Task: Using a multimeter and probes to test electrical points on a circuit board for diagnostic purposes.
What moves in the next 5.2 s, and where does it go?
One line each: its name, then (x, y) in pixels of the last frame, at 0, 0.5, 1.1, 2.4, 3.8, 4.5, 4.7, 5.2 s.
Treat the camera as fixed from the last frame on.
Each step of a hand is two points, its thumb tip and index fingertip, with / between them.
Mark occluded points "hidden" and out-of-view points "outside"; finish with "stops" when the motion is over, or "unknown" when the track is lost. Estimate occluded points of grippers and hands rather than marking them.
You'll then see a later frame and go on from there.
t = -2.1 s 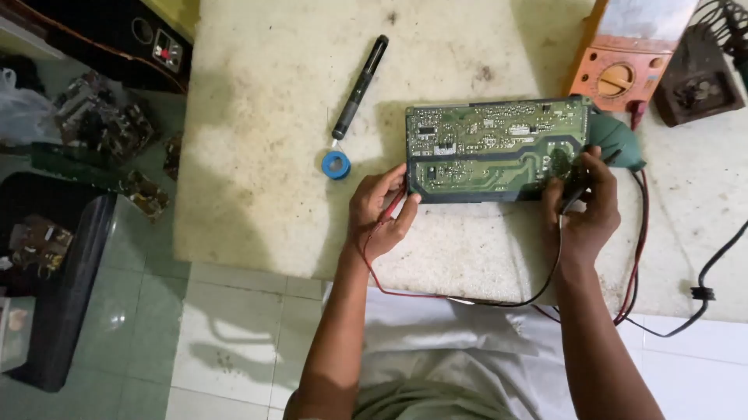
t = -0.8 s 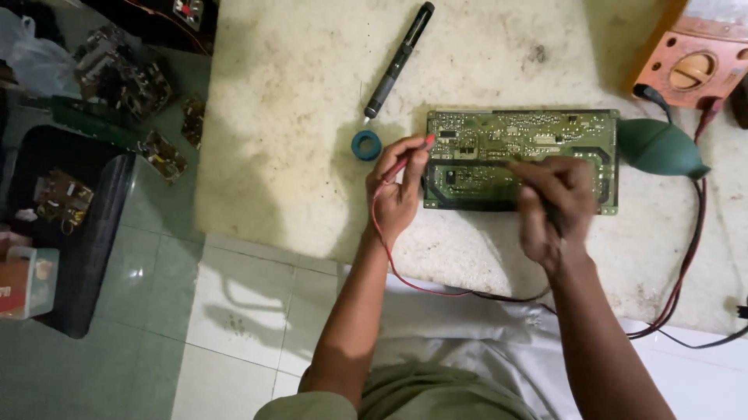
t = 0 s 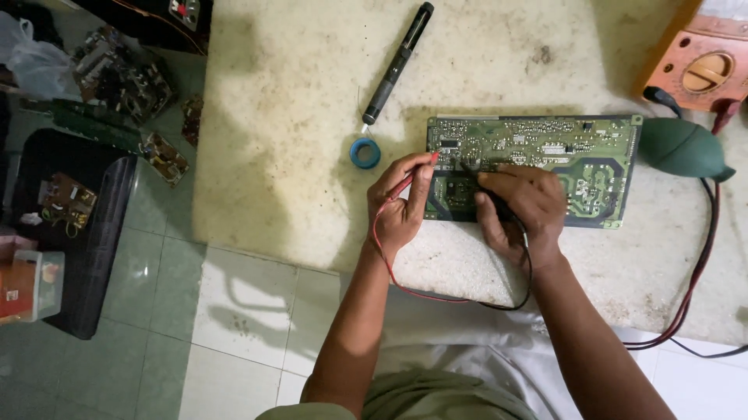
red multimeter probe: (413, 176) (410, 178) (406, 187) (409, 203) (404, 160) stops
black multimeter probe: (490, 192) (517, 200) (596, 220) (506, 245) (484, 231) (491, 237) stops
left hand: (428, 169)/(432, 156) (424, 169)/(425, 157) (424, 180)/(423, 171) (425, 194)/(425, 189) (416, 150)/(417, 142) (422, 149)/(422, 142) (421, 151)/(420, 143) (419, 153)/(420, 148)
right hand: (484, 194)/(482, 181) (500, 193)/(500, 177) (598, 218)/(600, 206) (481, 234)/(485, 230) (468, 225)/(468, 221) (469, 232)/(467, 220) (475, 230)/(471, 223) (476, 228)/(471, 225)

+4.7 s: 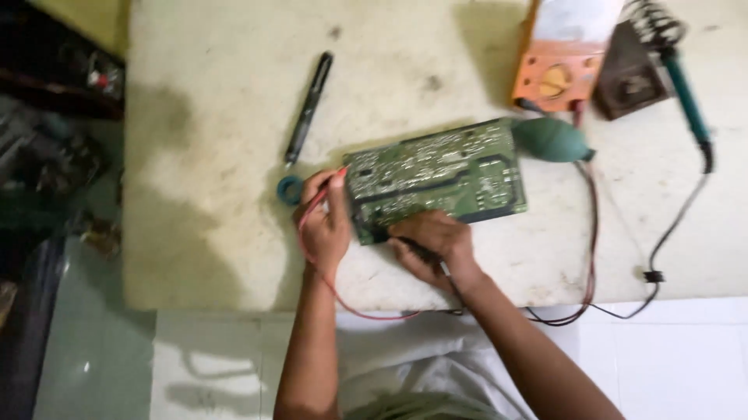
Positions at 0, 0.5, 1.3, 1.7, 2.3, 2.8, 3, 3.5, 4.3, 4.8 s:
red multimeter probe: (324, 191) (323, 194) (324, 196) (325, 199) (324, 203) (328, 210) stops
left hand: (335, 180)/(335, 173) (335, 182)/(336, 177) (333, 183)/(337, 180) (335, 186)/(339, 184) (334, 188)/(340, 189) (339, 195)/(342, 197) (339, 194)/(344, 197) (337, 195)/(342, 198) (341, 193)/(344, 193) (345, 194)/(349, 191)

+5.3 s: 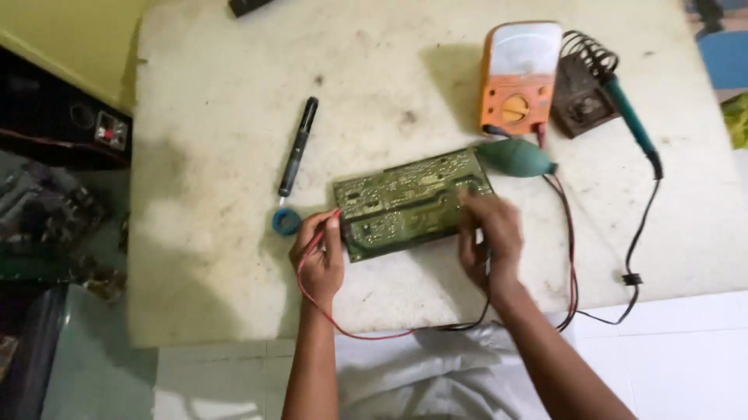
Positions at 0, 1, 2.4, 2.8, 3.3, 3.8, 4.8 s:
black multimeter probe: (479, 231) (510, 233) (503, 273) stops
green rubber air blower bulb: (517, 157) (517, 157) (419, 262) (415, 269) (405, 231) (403, 218) (441, 211)
left hand: (330, 219)/(331, 214) (344, 222)/(322, 203) (342, 229)/(320, 225) (347, 231)/(323, 229) (346, 231)/(338, 227) (340, 234)/(337, 229) (339, 231)/(336, 227)
right hand: (466, 218)/(463, 199) (528, 224)/(520, 197) (409, 260)/(425, 246) (394, 272)/(419, 245) (383, 230)/(408, 204) (382, 220)/(396, 197) (422, 210)/(431, 194)

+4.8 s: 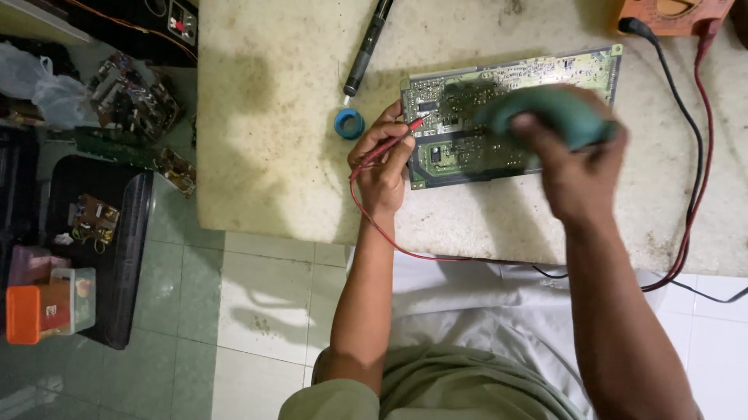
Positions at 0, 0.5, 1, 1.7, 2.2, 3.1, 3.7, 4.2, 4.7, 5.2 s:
green rubber air blower bulb: (549, 118) (547, 176) (527, 183) (508, 203) (629, 161) (621, 160) (620, 158) (621, 161) (620, 158) (578, 184)
right hand: (519, 119)/(536, 99) (518, 189)/(556, 146) (496, 189)/(524, 162) (480, 207)/(490, 181) (661, 174)/(608, 142) (649, 170)/(603, 142) (645, 169)/(604, 142) (653, 168)/(609, 148) (650, 168)/(605, 143) (539, 199)/(589, 157)

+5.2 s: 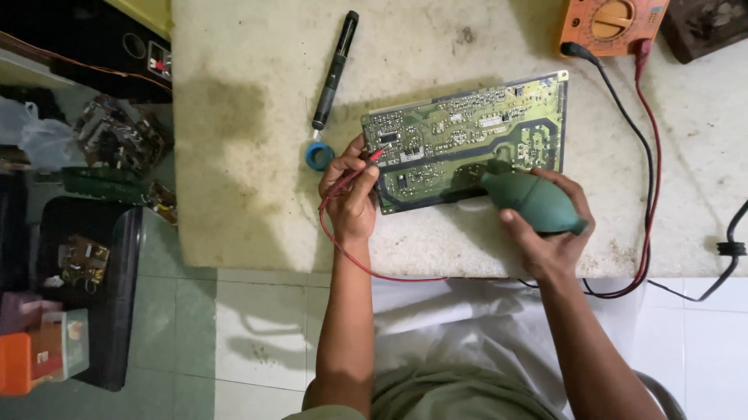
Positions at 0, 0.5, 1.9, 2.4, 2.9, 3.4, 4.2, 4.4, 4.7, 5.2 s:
green rubber air blower bulb: (534, 201) (527, 196) (537, 196) (550, 188) (550, 191) (547, 191) (546, 193) (557, 187) (549, 195) (568, 197)
right hand: (499, 217)/(543, 174) (492, 203)/(544, 166) (510, 197)/(546, 177) (517, 196)/(579, 166) (519, 200)/(582, 170) (513, 199)/(575, 167) (519, 193)/(571, 168) (524, 192)/(587, 164) (526, 190)/(568, 175) (532, 198)/(605, 180)

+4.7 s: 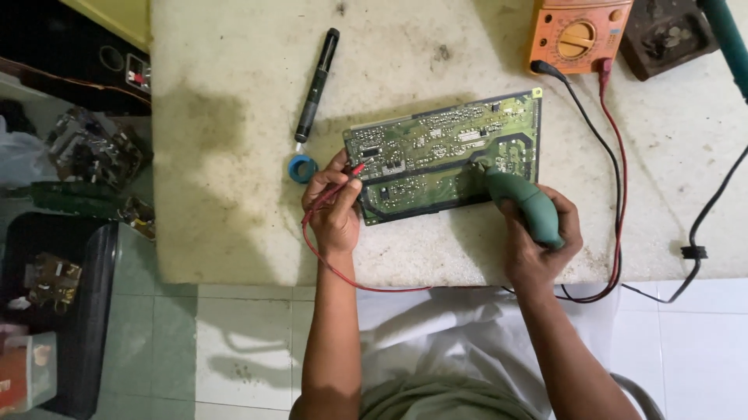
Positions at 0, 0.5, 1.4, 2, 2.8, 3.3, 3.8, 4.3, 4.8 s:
green circuit board: (444, 156) (444, 157) (440, 159) (467, 156) (467, 156) (467, 156) (467, 156) (472, 157) (473, 158)
red multimeter probe: (338, 188) (337, 187) (341, 182) (353, 186) (374, 190) (373, 190) (370, 190) (355, 183) (295, 128)
black multimeter probe: hidden hidden (547, 245) (545, 244) hidden hidden hidden (581, 186) (582, 182)
green rubber air blower bulb: (526, 207) (544, 209) (631, 136) (641, 137) (641, 137) outside (640, 104) (654, 103) (654, 103)
left hand: (361, 180)/(346, 182) (359, 181)/(346, 183) (359, 178)/(351, 176) (367, 180)/(367, 173) (388, 184)/(386, 182) (387, 184)/(387, 181) (386, 182)/(381, 173) (375, 172)/(376, 163) (306, 124)/(295, 113)
right hand: (504, 203)/(544, 187) (510, 210)/(577, 193) (607, 169)/(662, 100) (547, 256)/(539, 227) outside (700, 187)/outside (601, 113)/(645, 79) (549, 175)/(570, 171) (548, 183)/(573, 178)

